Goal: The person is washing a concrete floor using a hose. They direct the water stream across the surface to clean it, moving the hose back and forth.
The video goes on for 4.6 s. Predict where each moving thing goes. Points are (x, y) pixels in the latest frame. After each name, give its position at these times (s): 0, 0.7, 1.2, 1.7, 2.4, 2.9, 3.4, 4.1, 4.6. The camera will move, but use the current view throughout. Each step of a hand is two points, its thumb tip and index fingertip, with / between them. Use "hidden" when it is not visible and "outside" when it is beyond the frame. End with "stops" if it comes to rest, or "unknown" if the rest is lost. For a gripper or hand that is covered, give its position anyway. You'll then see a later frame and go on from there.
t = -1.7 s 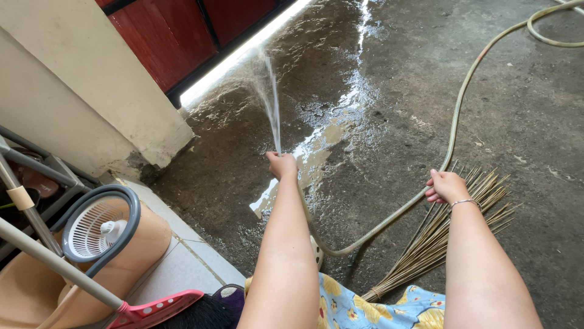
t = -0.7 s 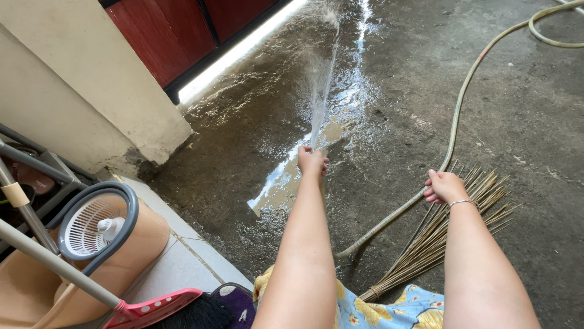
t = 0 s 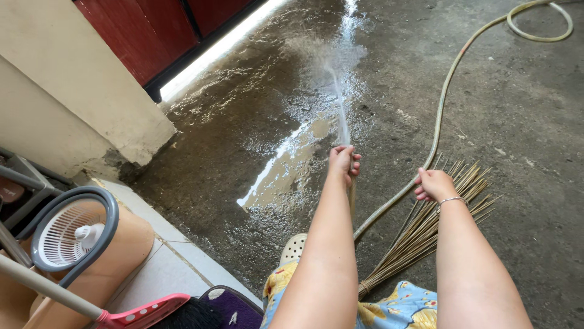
left hand: (351, 148)/(346, 148) (346, 153)/(350, 154) (347, 156)/(350, 153) (368, 153)/(367, 155) (385, 164)/(385, 165) (375, 157)/(374, 159) (363, 151)/(362, 153) (365, 152)/(364, 154) (360, 154)/(359, 156)
right hand: (421, 169)/(416, 183) (422, 171)/(417, 185) (416, 171)/(413, 186) (460, 180)/(452, 193) (473, 187)/(464, 201) (458, 182)/(452, 196) (442, 177)/(437, 191) (438, 177)/(433, 191) (435, 177)/(430, 191)

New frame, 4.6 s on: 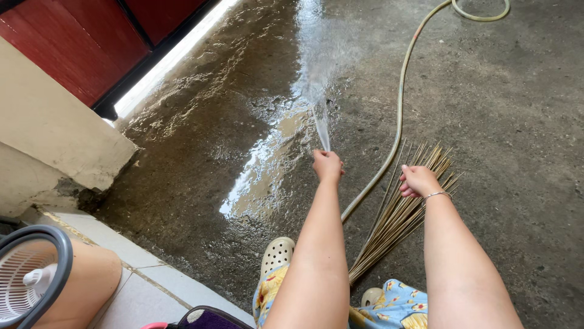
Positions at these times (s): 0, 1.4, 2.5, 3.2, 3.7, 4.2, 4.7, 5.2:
left hand: (330, 153)/(329, 154) (349, 156)/(351, 156) (345, 142)/(346, 141) (376, 118)/(370, 114) (339, 155)/(341, 164) (328, 166)/(324, 167) (327, 162)/(326, 163) (329, 161)/(327, 163)
right hand: (405, 166)/(402, 180) (407, 166)/(404, 180) (407, 164)/(403, 179) (377, 124)/(377, 112) (385, 162)/(385, 155) (410, 141)/(412, 139) (464, 107)/(468, 102) (468, 107)/(474, 103)

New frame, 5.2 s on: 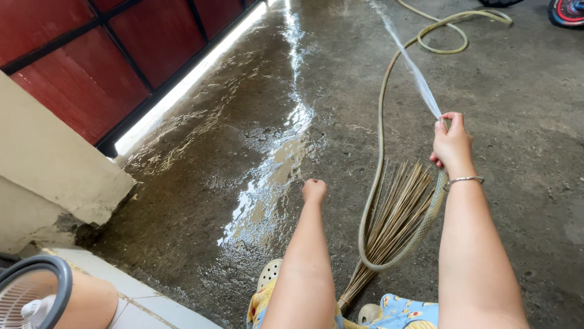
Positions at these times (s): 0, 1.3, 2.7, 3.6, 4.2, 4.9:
right hand: (438, 122)/(442, 118) (420, 109)/(425, 104) (410, 112)/(414, 105) (406, 131)/(409, 128) (403, 125)/(406, 121) (390, 114)/(395, 109)

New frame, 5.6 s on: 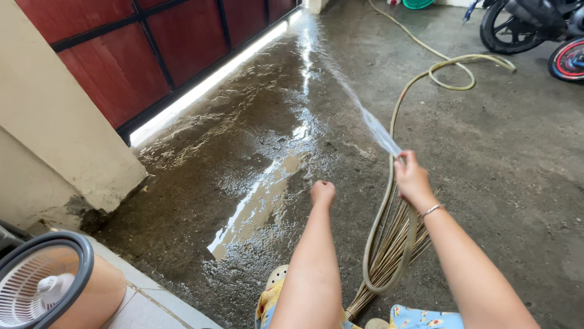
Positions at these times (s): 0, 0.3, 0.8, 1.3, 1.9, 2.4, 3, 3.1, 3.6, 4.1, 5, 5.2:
pale yellow-green garden hose: (391, 176) (397, 181) (396, 196) (390, 198) (387, 201) (387, 202) (385, 204) (385, 205) (385, 206) (388, 172) (394, 179) (396, 179)
left hand: (328, 183)/(327, 184) (326, 179)/(325, 180) (313, 179)/(311, 181) (319, 180)/(317, 182) (313, 180)/(312, 181) stops
right hand: (395, 163)/(398, 158) (395, 174)/(398, 168) (383, 163)/(388, 155) (383, 162)/(388, 154) (376, 161)/(381, 153) (373, 163)/(377, 155) (369, 165)/(374, 157) (368, 165)/(373, 158) (366, 168)/(369, 161) (359, 172)/(363, 165) (354, 180)/(357, 172) (352, 181)/(355, 173)

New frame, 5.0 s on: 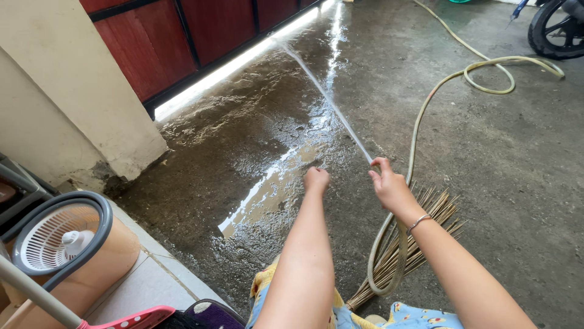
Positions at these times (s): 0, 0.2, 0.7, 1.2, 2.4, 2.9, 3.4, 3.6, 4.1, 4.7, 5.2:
left hand: (321, 170)/(319, 172) (318, 170)/(317, 171) (290, 170)/(288, 171) (251, 173)/(251, 175) (242, 185)/(238, 183) (246, 185)/(243, 183) (256, 180)/(254, 180) (277, 177)/(275, 178) (335, 179)/(333, 180) (335, 178)/(333, 178) (332, 184)/(328, 183)
right hand: (370, 173)/(373, 165) (368, 174)/(371, 167) (348, 181)/(351, 173) (308, 195)/(309, 188) (306, 188)/(308, 181) (329, 172)/(332, 165) (356, 162)/(361, 157) (356, 167)/(357, 161) (411, 163)/(416, 160) (512, 215)/(524, 216) (484, 202)/(490, 200)

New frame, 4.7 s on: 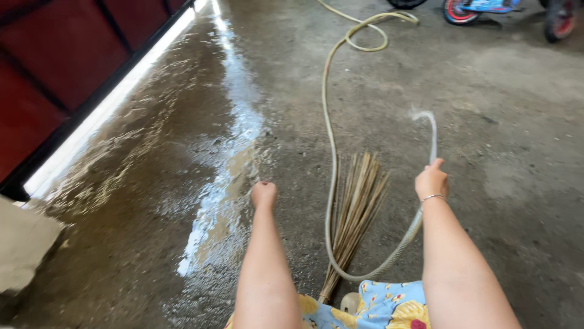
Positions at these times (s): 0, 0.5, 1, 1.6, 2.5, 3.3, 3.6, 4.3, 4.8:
pale yellow-green garden hose: (335, 163) (334, 148) (344, 161) (338, 159) (339, 152) (339, 154) (318, 130) (325, 135) (350, 134)
left hand: (270, 185)/(268, 185) (268, 192)/(264, 191) (273, 198)/(263, 183) (299, 191)/(288, 168) (287, 189)/(272, 168) (256, 179)/(257, 175) (120, 208)/(118, 201) (116, 233)/(119, 229) (161, 207)/(165, 202)
right hand: (427, 167)/(436, 164) (403, 163)/(407, 159) (405, 177)/(409, 175) (362, 164)/(365, 160) (322, 161)/(324, 157) (341, 243)/(332, 234) (389, 272)/(376, 256) (416, 285)/(402, 261) (416, 272)/(403, 243)

